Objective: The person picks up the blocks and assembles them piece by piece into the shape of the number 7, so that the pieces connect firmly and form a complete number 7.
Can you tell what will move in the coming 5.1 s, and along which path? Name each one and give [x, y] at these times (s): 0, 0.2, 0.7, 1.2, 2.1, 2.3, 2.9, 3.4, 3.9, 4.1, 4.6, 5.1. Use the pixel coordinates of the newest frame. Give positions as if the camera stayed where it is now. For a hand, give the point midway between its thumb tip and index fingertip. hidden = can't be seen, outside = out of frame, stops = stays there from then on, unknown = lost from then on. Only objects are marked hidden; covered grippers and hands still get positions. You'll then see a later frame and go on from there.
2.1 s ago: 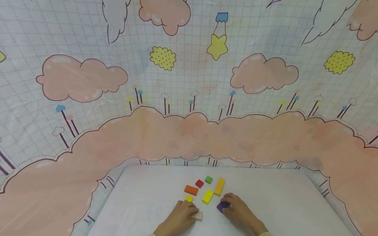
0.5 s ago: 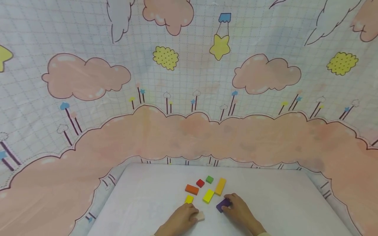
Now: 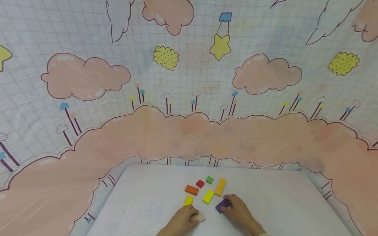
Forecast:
natural wood block: [200, 218] [199, 218] [200, 218] [199, 220] [201, 221] [202, 220] [205, 219] [206, 218] [206, 218] [207, 218] [207, 218] [211, 223]
purple block: [223, 206] [222, 206] [222, 206] [219, 206] [215, 206] [215, 206] [213, 207] [213, 207] [213, 207] [212, 207] [212, 207] [215, 210]
left hand: [196, 218] [196, 218] [196, 218] [196, 220] [198, 220] [199, 220] [202, 218] [204, 217] [204, 217] [204, 217] [206, 220] [208, 224]
right hand: [219, 203] [218, 204] [217, 204] [215, 204] [212, 203] [212, 203] [210, 204] [209, 204] [209, 207] [209, 206] [208, 207] [210, 210]

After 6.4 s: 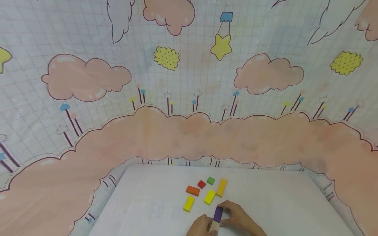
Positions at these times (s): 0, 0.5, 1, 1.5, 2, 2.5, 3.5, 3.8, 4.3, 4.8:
left hand: [211, 229] [211, 230] [211, 229] [211, 225] [213, 222] stops
right hand: [214, 214] [214, 215] [214, 214] [213, 214] [216, 212] [215, 211] [213, 196] [211, 194] [210, 194] [208, 194]

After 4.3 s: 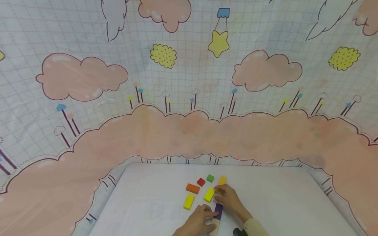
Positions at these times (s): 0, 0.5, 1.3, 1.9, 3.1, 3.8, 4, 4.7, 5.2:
yellow block: [209, 195] [209, 195] [210, 194] [211, 194] [218, 194] [221, 195] stops
right hand: [210, 192] [208, 192] [206, 192] [208, 192] [216, 192] [219, 194] stops

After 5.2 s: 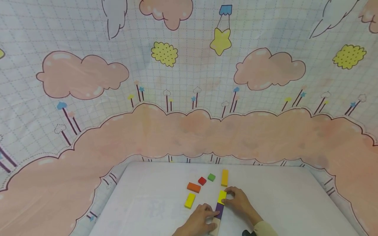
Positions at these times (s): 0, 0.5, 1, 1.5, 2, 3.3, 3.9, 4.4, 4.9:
left hand: [215, 219] [215, 220] [215, 220] [215, 221] [215, 222] [216, 221] [214, 210] [215, 205] [217, 205]

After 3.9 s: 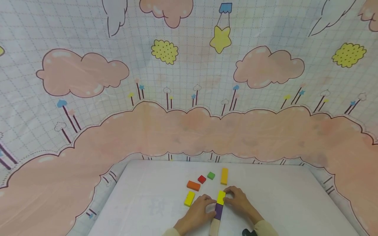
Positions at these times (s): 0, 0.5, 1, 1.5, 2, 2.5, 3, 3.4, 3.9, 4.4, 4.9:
right hand: [221, 195] [220, 195] [220, 195] [221, 195] [220, 195] [221, 195] [222, 190] [224, 178] [222, 175] stops

